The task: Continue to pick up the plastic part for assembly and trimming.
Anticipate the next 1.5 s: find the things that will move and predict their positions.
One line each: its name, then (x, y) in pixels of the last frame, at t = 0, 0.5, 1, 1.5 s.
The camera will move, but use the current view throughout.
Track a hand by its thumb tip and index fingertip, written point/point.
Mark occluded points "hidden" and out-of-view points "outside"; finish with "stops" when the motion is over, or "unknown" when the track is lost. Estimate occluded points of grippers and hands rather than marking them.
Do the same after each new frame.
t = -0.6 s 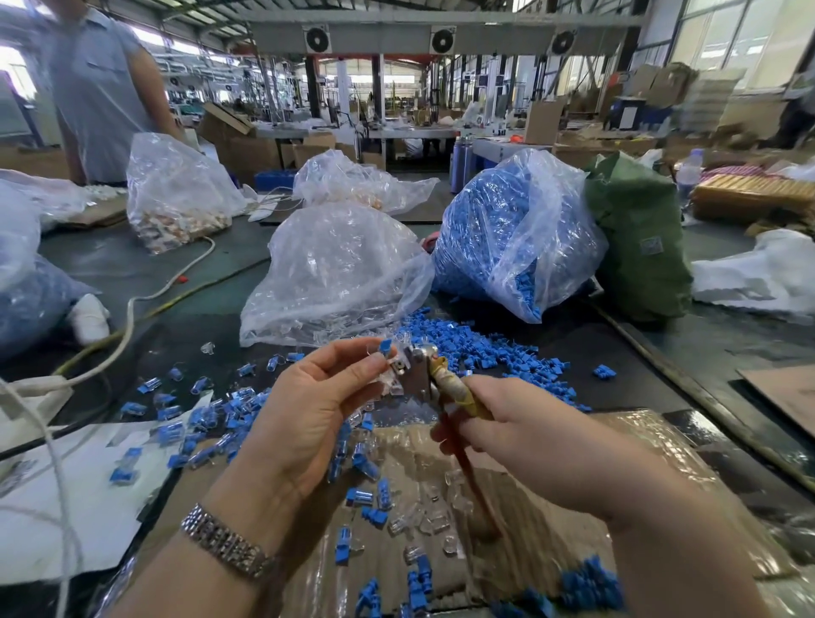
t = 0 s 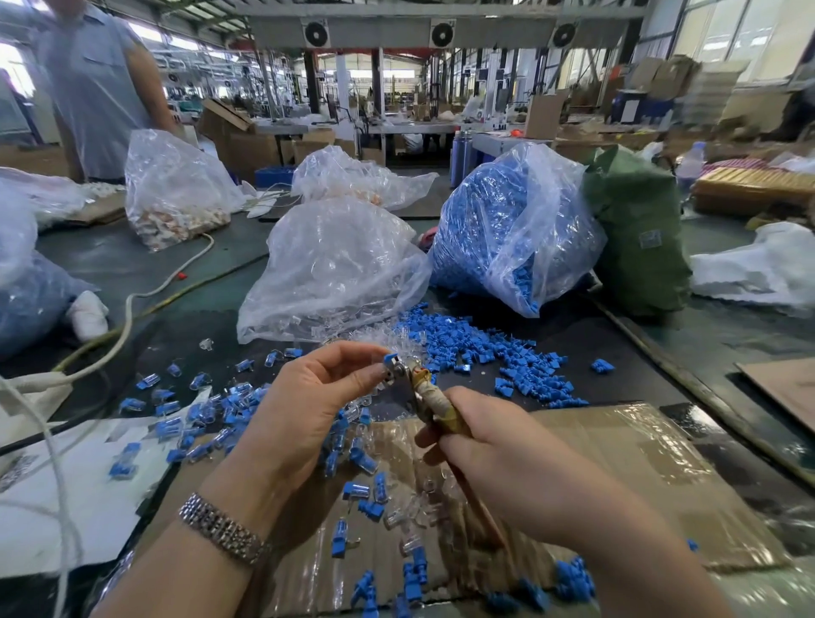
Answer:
cutting pliers with taped handle: (437, 401) (442, 395) (436, 392) (463, 436)
left hand: (380, 374)/(392, 358) (389, 368)/(396, 348) (386, 365)/(392, 346) (286, 376)/(297, 384)
right hand: (439, 433)/(433, 443) (417, 411)/(424, 440) (404, 401)/(427, 428) (442, 454)/(478, 420)

